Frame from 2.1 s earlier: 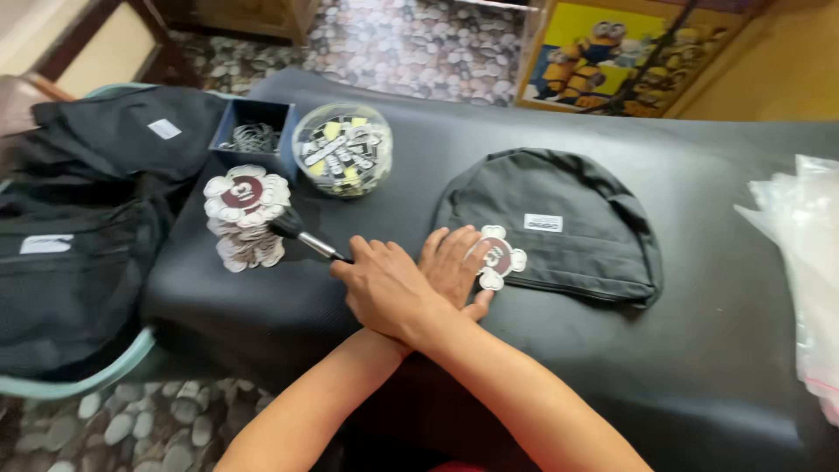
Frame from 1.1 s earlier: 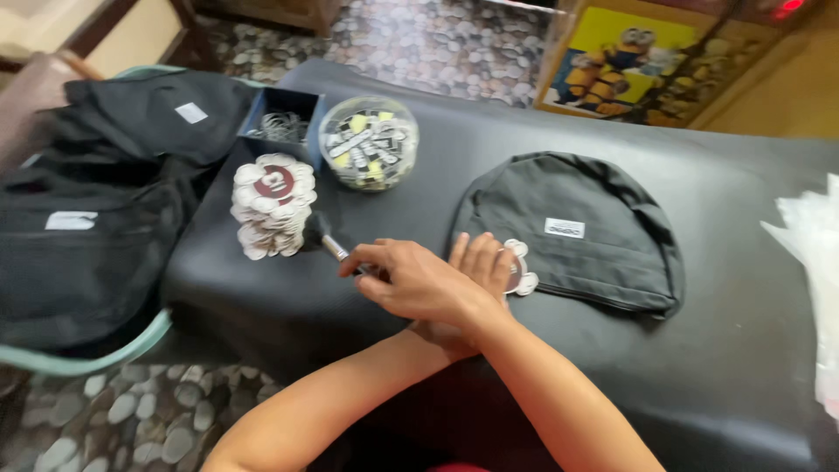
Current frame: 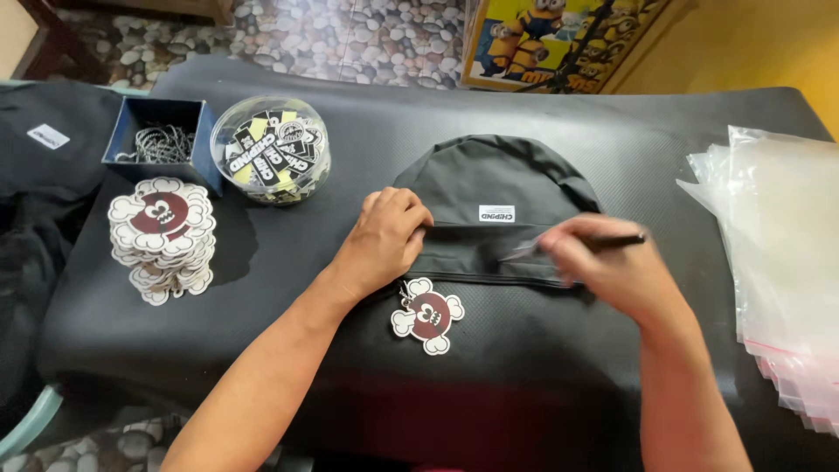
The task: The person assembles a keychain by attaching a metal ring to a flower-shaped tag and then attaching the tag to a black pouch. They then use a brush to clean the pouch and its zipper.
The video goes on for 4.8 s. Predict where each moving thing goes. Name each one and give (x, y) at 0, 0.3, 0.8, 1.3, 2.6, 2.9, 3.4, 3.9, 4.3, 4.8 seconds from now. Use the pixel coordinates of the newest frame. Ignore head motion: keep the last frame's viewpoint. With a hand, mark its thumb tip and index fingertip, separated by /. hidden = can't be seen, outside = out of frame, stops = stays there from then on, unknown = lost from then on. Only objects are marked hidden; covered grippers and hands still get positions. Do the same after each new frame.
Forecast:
black makeup brush: (564, 245) (529, 220) (509, 174) (517, 161) (541, 152) (586, 150) (636, 149) (635, 190) (561, 189) (510, 187)
left hand: (418, 230)/(427, 227) (420, 234)/(420, 233) (417, 225)/(405, 187) (392, 204)/(386, 184) (404, 177)/(394, 188) stops
right hand: (548, 241)/(544, 251) (523, 218)/(512, 210) (480, 168)/(473, 171) (504, 156)/(503, 147) (533, 150)/(540, 142) (582, 140)/(579, 139) (642, 132)/(631, 145) (645, 153)/(641, 191) (569, 158)/(566, 181) (499, 179)/(498, 180)

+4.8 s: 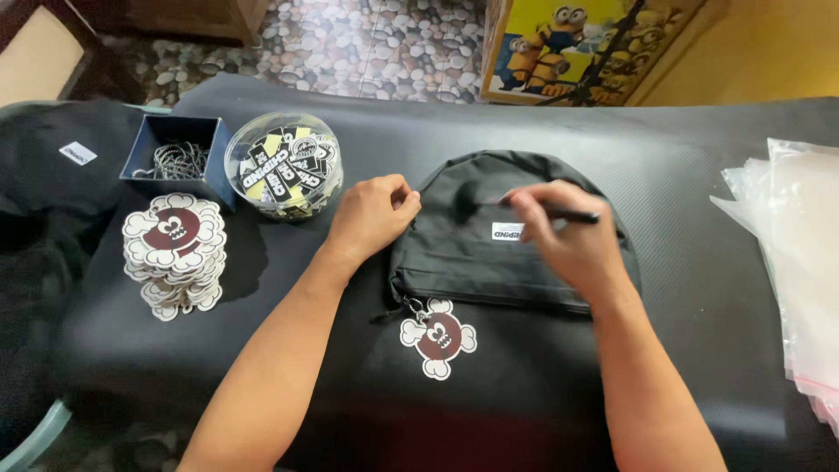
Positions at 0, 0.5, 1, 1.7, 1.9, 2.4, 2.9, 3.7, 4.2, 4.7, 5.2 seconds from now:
black zippered pouch with skull tag: (507, 232) (507, 232) (507, 232) (507, 232) (507, 232) (507, 232) (507, 232) (512, 235) (525, 232) (683, 219) (799, 224)
black makeup brush: (527, 206) (559, 178) (673, 203) (508, 229) (538, 199) (526, 203) (601, 202) (659, 227) (682, 217) outside outside
left hand: (416, 199)/(406, 207) (416, 199)/(405, 208) (413, 198)/(402, 211) (414, 192)/(404, 205) (411, 182)/(400, 199) (414, 179)/(400, 202) (428, 204)/(410, 197) (429, 211)/(412, 196) (431, 210)/(419, 193) (445, 216)/(441, 201) (451, 213)/(455, 209)
right hand: (516, 198)/(514, 198) (548, 175)/(548, 168) (703, 163)/(687, 189) (516, 201)/(509, 208) (518, 198)/(513, 186) (512, 198)/(503, 190) (603, 172)/(579, 194) (621, 242)/(642, 230) (647, 230)/(673, 211) (834, 183)/outside (739, 120)/(764, 69)

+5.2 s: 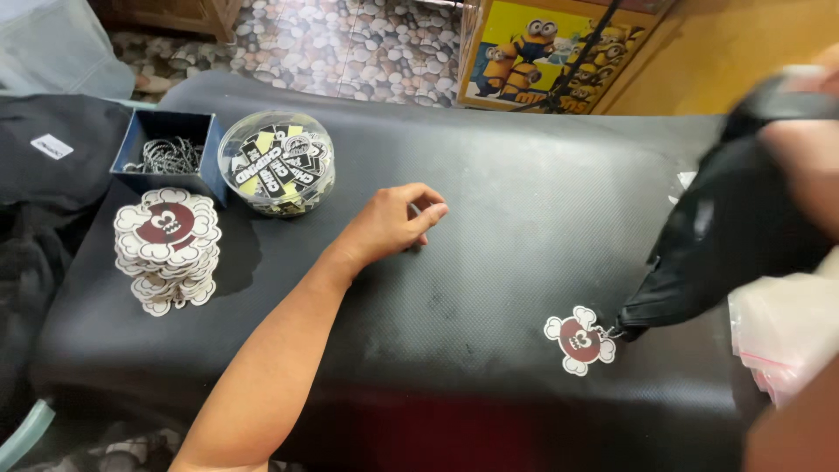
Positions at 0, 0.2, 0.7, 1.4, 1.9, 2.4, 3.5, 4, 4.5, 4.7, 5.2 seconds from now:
black zippered pouch with skull tag: (741, 216) (568, 260) (491, 237) stops
black makeup brush: (806, 79) (550, 92) (524, 208) (615, 230) (604, 263) (483, 242) (572, 185) (620, 215) (513, 230) (520, 195) (478, 243)
left hand: (440, 211)/(443, 208) (422, 178)/(434, 196) (418, 210)/(400, 191) (399, 220)/(393, 200) (412, 250)/(401, 234) (394, 268)/(393, 272) (406, 251)/(375, 267) (407, 247)/(387, 254) (401, 243)/(391, 246) stops
right hand: (693, 129)/(712, 87) (517, 165)/(522, 133) (530, 184)/(512, 172) (608, 213)/(593, 225) (594, 249)/(601, 259) (486, 234)/(480, 234) (575, 180)/(585, 187) (606, 203)/(620, 217) (505, 227)/(497, 217) (508, 206)/(508, 194) (486, 232)/(475, 226)

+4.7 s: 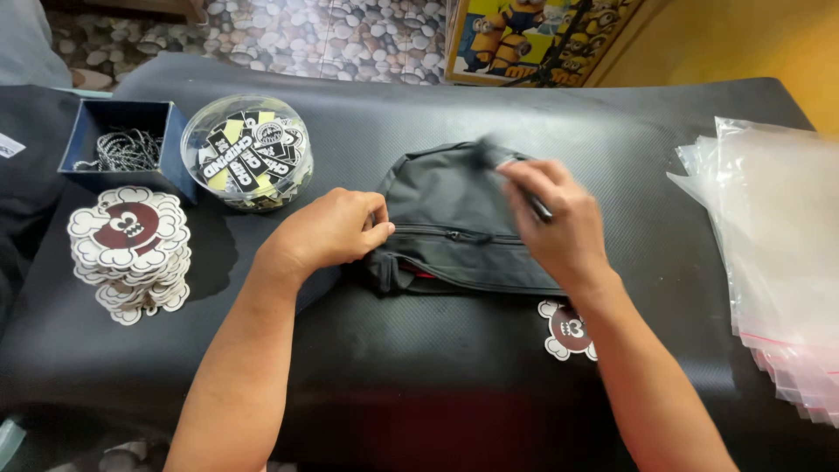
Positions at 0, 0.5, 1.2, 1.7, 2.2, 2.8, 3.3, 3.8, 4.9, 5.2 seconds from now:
black makeup brush: (514, 180) (470, 233) (599, 217) (603, 235) (605, 264) (621, 216) (587, 186) (483, 184) (483, 237) (592, 233)
left hand: (388, 231)/(377, 236) (392, 231)/(379, 235) (468, 292)/(460, 261) (454, 272)/(442, 266) (459, 265)/(445, 263) (456, 263)/(448, 261) (409, 193)/(406, 186) (369, 169)/(372, 167) (393, 209)/(383, 191) (388, 214)/(382, 191)
right hand: (502, 191)/(501, 178) (478, 221)/(466, 214) (607, 201)/(599, 210) (598, 224)/(600, 229) (618, 243)/(612, 252) (629, 215)/(628, 221) (571, 189)/(570, 177) (474, 194)/(465, 180) (482, 229)/(475, 225) (583, 220)/(595, 238)

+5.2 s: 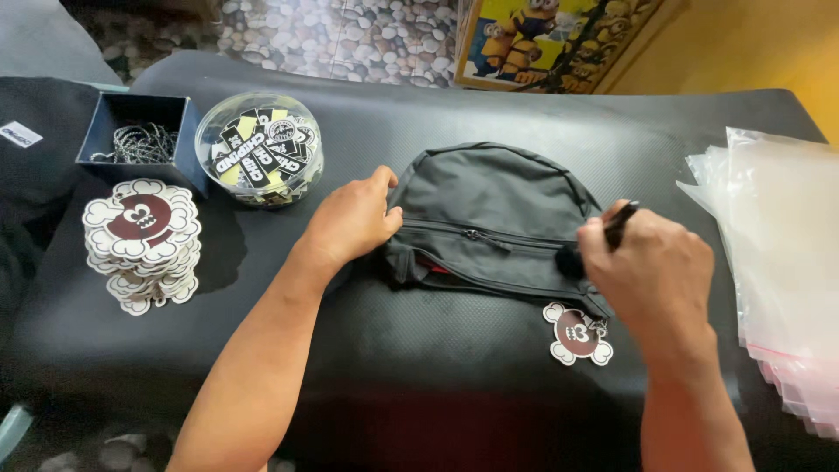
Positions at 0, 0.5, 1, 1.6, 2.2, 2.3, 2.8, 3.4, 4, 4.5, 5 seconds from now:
black makeup brush: (599, 236) (619, 239) (650, 247) (497, 271) (576, 272) (575, 269) (599, 248) (464, 219) (602, 170) (687, 223) (631, 240)
left hand: (396, 212)/(390, 188) (394, 214)/(388, 192) (391, 219)/(386, 193) (391, 221)/(386, 194) (433, 255)/(433, 229) (442, 279)/(443, 254) (437, 271)/(432, 261) (408, 176)/(410, 171) (412, 176)/(407, 178) (416, 191)/(404, 197) (427, 210)/(417, 213)
right hand: (590, 222)/(602, 241) (615, 218)/(620, 232) (643, 233)/(647, 241) (510, 266)/(496, 250) (575, 270)/(566, 261) (579, 263)/(575, 255) (602, 248)/(596, 235) (469, 212)/(456, 201) (583, 171)/(580, 168) (698, 194)/(701, 208) (598, 251)/(620, 264)

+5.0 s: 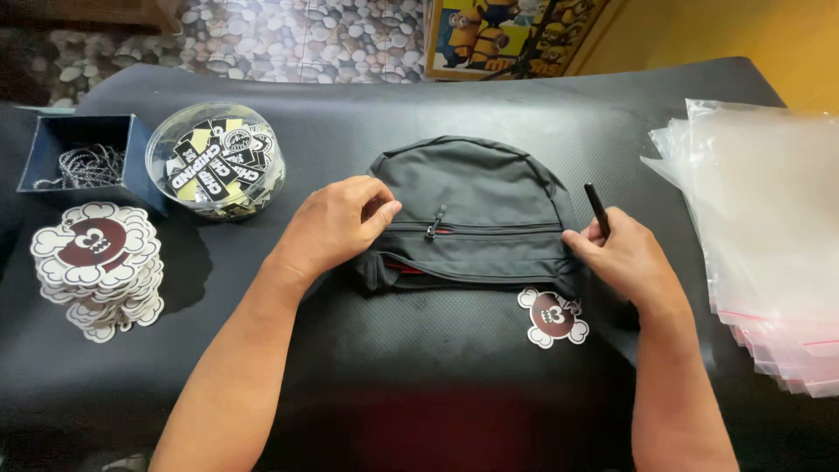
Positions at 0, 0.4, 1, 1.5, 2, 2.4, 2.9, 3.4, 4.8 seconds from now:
black zippered pouch with skull tag: (469, 216) (509, 206) (723, 214) (490, 246) (475, 231) (475, 224) (487, 230) (485, 237) (479, 241)
black makeup brush: (600, 220) (674, 179) (547, 156) (442, 136) (450, 180) (529, 215) (597, 186) (504, 202) (492, 265)
left hand: (393, 209)/(383, 213) (397, 214)/(392, 213) (401, 213)/(397, 213) (381, 171)/(404, 171) (379, 206)/(391, 190) (378, 196)/(392, 178) (386, 175)/(405, 162) (419, 144)/(436, 138) (425, 361)/(443, 352)
right hand: (569, 234)/(592, 245) (617, 186)/(649, 187) (689, 106)/(745, 94) (424, 161)/(439, 161) (461, 159)/(447, 167) (522, 170)/(546, 192) (602, 175)/(614, 195) (509, 206)/(496, 199) (501, 228)/(495, 241)

